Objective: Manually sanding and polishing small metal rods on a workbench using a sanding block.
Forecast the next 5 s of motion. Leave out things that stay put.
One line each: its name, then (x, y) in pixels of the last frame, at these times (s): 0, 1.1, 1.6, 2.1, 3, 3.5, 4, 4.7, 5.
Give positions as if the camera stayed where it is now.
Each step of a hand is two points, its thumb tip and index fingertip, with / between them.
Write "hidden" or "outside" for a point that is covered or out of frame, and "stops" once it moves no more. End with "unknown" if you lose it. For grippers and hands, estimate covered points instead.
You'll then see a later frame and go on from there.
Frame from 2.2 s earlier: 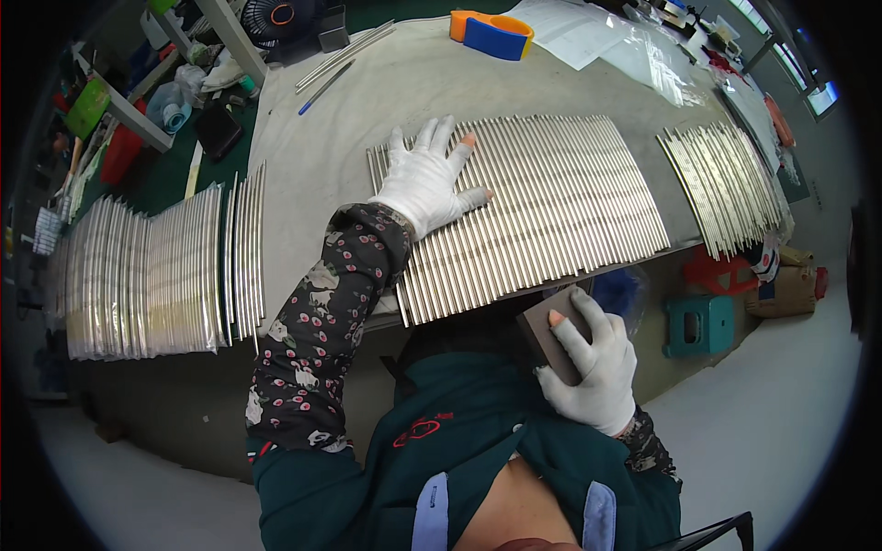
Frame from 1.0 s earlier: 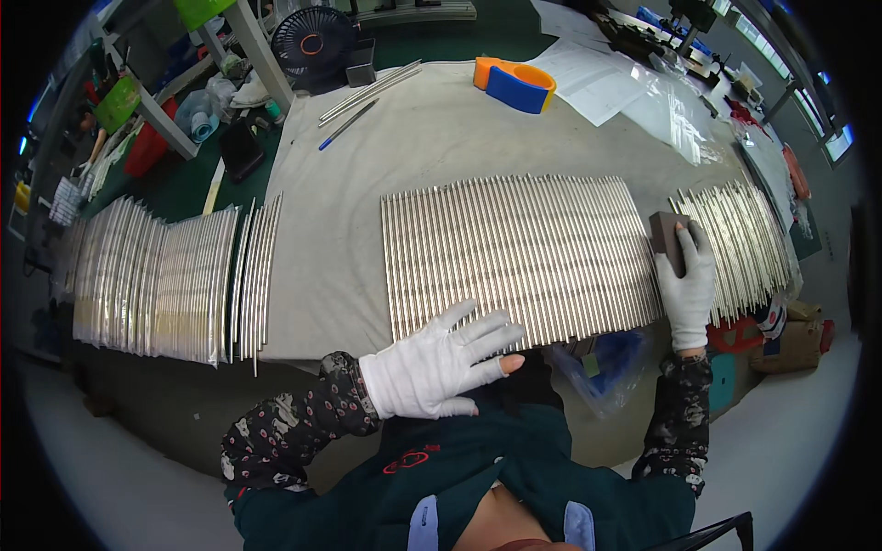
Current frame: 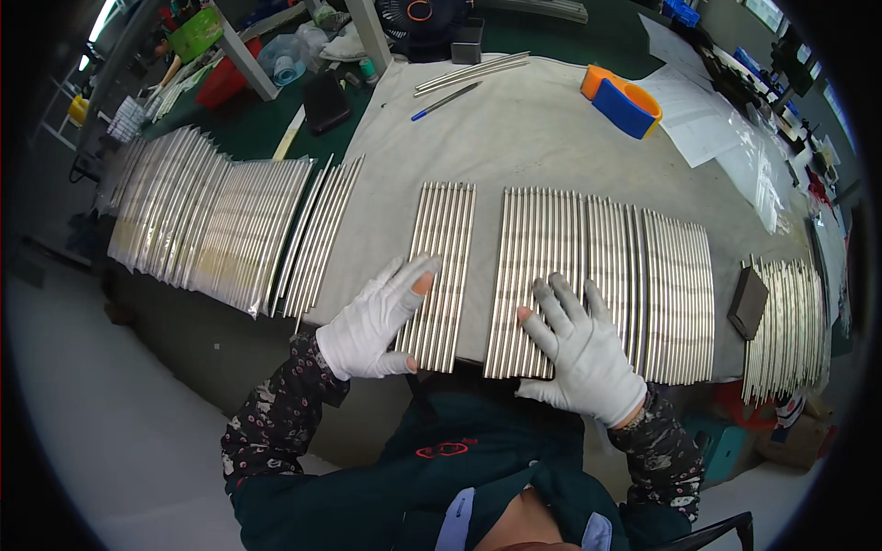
dark brown sanding block: (747, 303) (747, 303) (747, 303) (747, 303) (747, 293) (747, 362) (729, 373) (737, 368) (736, 363)
row of metal rods: (565, 282) (549, 275) (554, 261) stops
thin metal rod: hidden (428, 272) (426, 270) (437, 275) (669, 302) (701, 314) stops
left hand: (418, 382)/(433, 268) (437, 189)/(443, 178) (444, 193)/(443, 184) (427, 237)/(427, 238) (658, 307)/(666, 298) (691, 327)/(697, 322) (688, 326)/(692, 322) (683, 317)/(692, 321) (688, 325)/(692, 321)
right hand: (519, 389)/(526, 311) (435, 367)/(437, 352) (428, 377)/(421, 357) (438, 363)/(436, 359) (722, 289)/(755, 278) (727, 380)/(751, 348) (697, 392)/(722, 357) (709, 387)/(730, 356) (709, 382)/(731, 351)

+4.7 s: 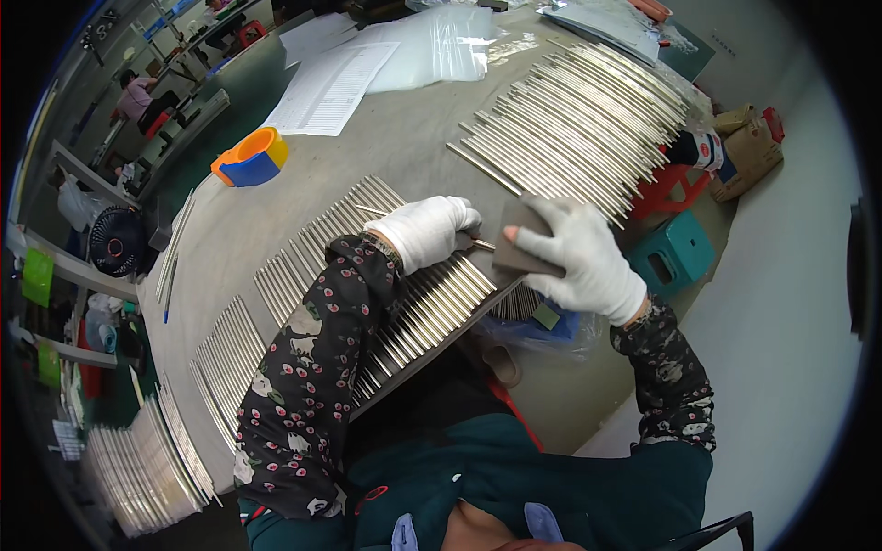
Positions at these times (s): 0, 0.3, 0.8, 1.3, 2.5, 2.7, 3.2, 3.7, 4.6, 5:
dark brown sanding block: (531, 238) (528, 234) (532, 220) (547, 206) (523, 185) stops
row of metal rods: (345, 296) (345, 296) (345, 296) (345, 296) (345, 296) (361, 307) (363, 307) (359, 309) stops
thin metal rod: (449, 230) (447, 229) (445, 232) (450, 234) (233, 423) hidden hidden hidden hidden hidden
left hand: (452, 245)/(471, 235) (462, 248)/(467, 239) (456, 253)/(460, 240) (462, 252)/(466, 241) (233, 410)/(224, 405) (311, 465)/(262, 420) (310, 484)/(260, 433) (296, 489)/(245, 443) (327, 491)/(281, 446) (367, 475)/(324, 425)
right hand: (532, 278)/(514, 236) (530, 272)/(512, 229) (533, 252)/(519, 211) (545, 244)/(532, 199) (470, 244)/(460, 205) (463, 259)/(447, 219) (468, 253)/(456, 214) (473, 251)/(455, 212) unknown

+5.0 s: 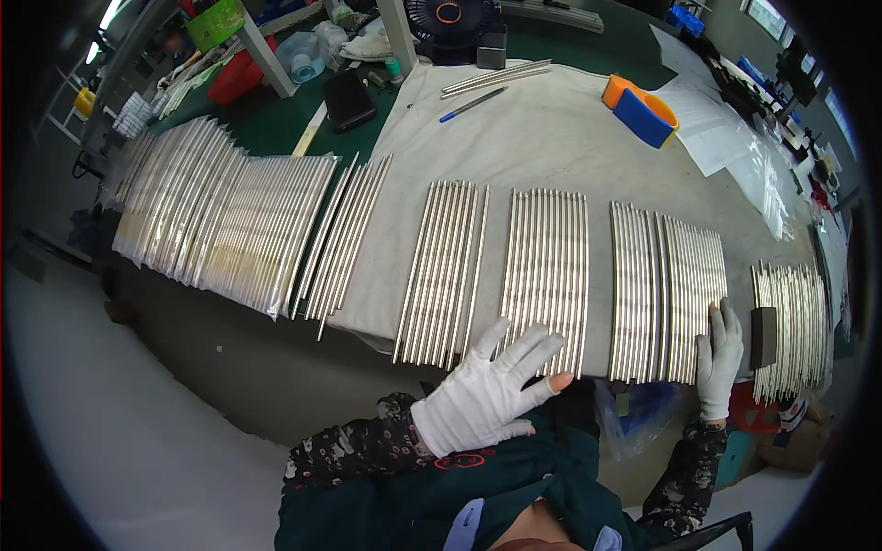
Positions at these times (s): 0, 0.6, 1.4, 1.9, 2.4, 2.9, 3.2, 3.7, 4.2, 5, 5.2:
left hand: (529, 431)/(573, 371) (500, 419)/(537, 360) (475, 413)/(509, 353) (543, 430)/(588, 369) (511, 420)/(547, 360) (491, 414)/(524, 343) (500, 414)/(511, 339) (429, 317)/(392, 231) (408, 292)/(386, 230) stops
right hand: (702, 338)/(716, 305) (702, 339)/(716, 307) (701, 338)/(715, 307) (700, 338)/(715, 307) (699, 339)/(714, 308) (547, 413)/(569, 347) (507, 413)/(528, 343) (576, 397)/(615, 335) (544, 429)/(573, 354) (557, 426)/(582, 359) (639, 379)/(684, 329)

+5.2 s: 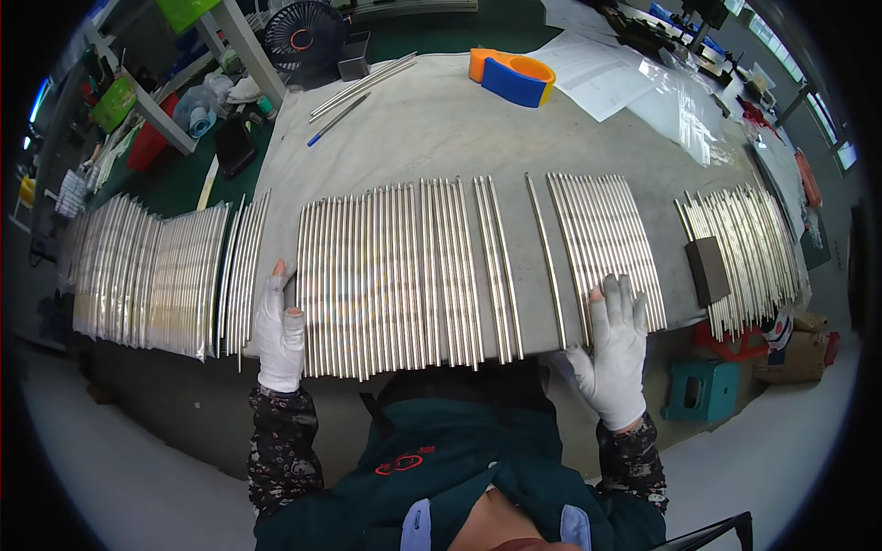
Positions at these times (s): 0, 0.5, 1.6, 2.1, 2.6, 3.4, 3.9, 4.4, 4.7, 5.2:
dark brown sanding block: (707, 270) (707, 270) (707, 270) (707, 270) (707, 270) (707, 270) (707, 270) (707, 270) (698, 261) (680, 316)
thin metal rod: hidden hidden hidden hidden (573, 256) (576, 259) (585, 261) (640, 261) (629, 261) (629, 260)
left hand: (295, 311)/(278, 261) (289, 310)/(274, 264) (279, 307)/(265, 265) (279, 300)/(263, 260) (279, 300)/(262, 261) (481, 280)/(476, 207) (576, 223)/(572, 230) (643, 245)/(637, 243) stops
right hand: (559, 348)/(597, 284) (499, 388)/(520, 318) (610, 328)/(650, 277) (537, 398)/(564, 332) (532, 392)/(557, 316) (583, 339)/(589, 334) (585, 359)/(604, 349) (645, 346)/(664, 337) (683, 268)/(718, 243) (654, 331)/(688, 304)

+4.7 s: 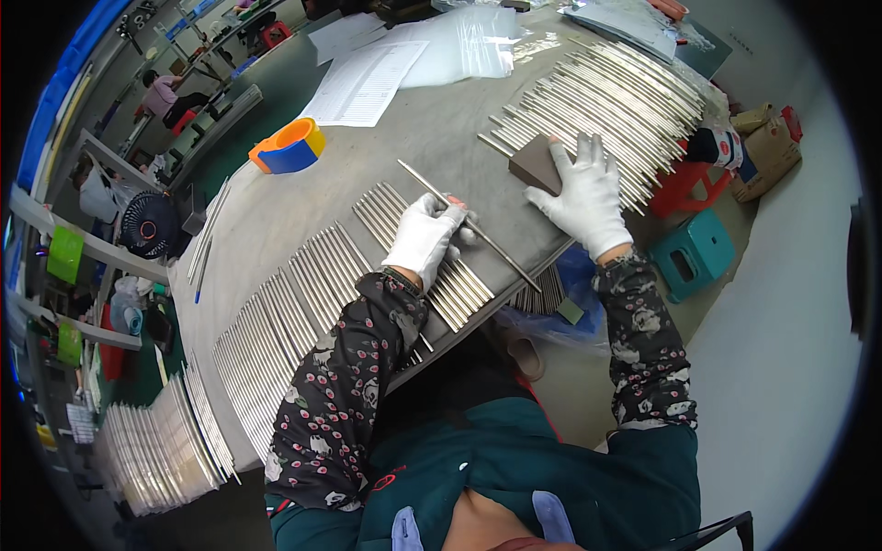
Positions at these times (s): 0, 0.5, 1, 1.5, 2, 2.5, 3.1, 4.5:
dark brown sanding block: (546, 168) (540, 243) (530, 249) (521, 267) (522, 205) (537, 208) stops
row of metal rods: (345, 306) (345, 306) (345, 306) (345, 306) (345, 306) (339, 318) (334, 322) (335, 314)
thin metal rod: (470, 223) (469, 223) (471, 221) (465, 222) (450, 212) hidden hidden hidden
left hand: (462, 204)/(460, 207) (462, 205)/(458, 208) (464, 206)/(460, 208) (458, 208)/(456, 206) (432, 198)/(423, 207) (402, 334)/(392, 271) (391, 345)/(384, 281) (436, 216)/(439, 219)
right hand: (540, 185)/(558, 133) (530, 273)/(543, 223) (526, 275)/(532, 227) (518, 301)/(511, 254) (502, 264)/(490, 229) (479, 288)/(451, 274) (467, 336)/(439, 284) (507, 313)/(502, 301)

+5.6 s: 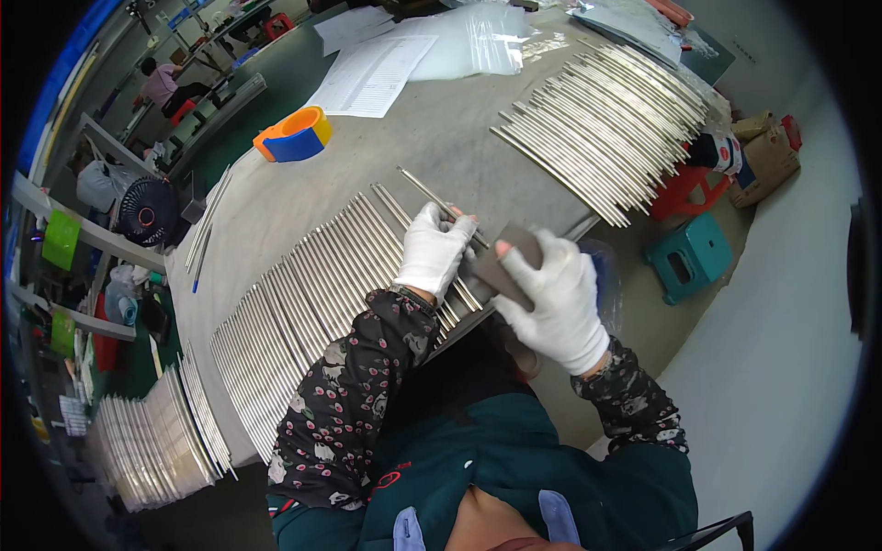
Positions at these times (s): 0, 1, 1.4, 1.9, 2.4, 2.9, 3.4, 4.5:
dark brown sanding block: (507, 269) (531, 269) (534, 232) (513, 241) (509, 253) (502, 246) (497, 248) (543, 209)
thin metal rod: (467, 226) (465, 227) (465, 226) (465, 227) (465, 224) (465, 226) (463, 226) (445, 233)
left hand: (475, 216)/(463, 220) (472, 216)/(459, 221) (472, 217)/(460, 218) (472, 222)/(464, 221) (473, 216)/(463, 218) (471, 214)/(460, 219) (470, 208)/(461, 214) (408, 196)/(382, 191)
right hand: (506, 290)/(511, 240) (518, 298)/(520, 251) (520, 261)/(528, 211) (504, 270)/(507, 221) (504, 281)/(505, 229) (498, 278)/(496, 225) (493, 273)/(497, 219) (492, 302)/(474, 265)

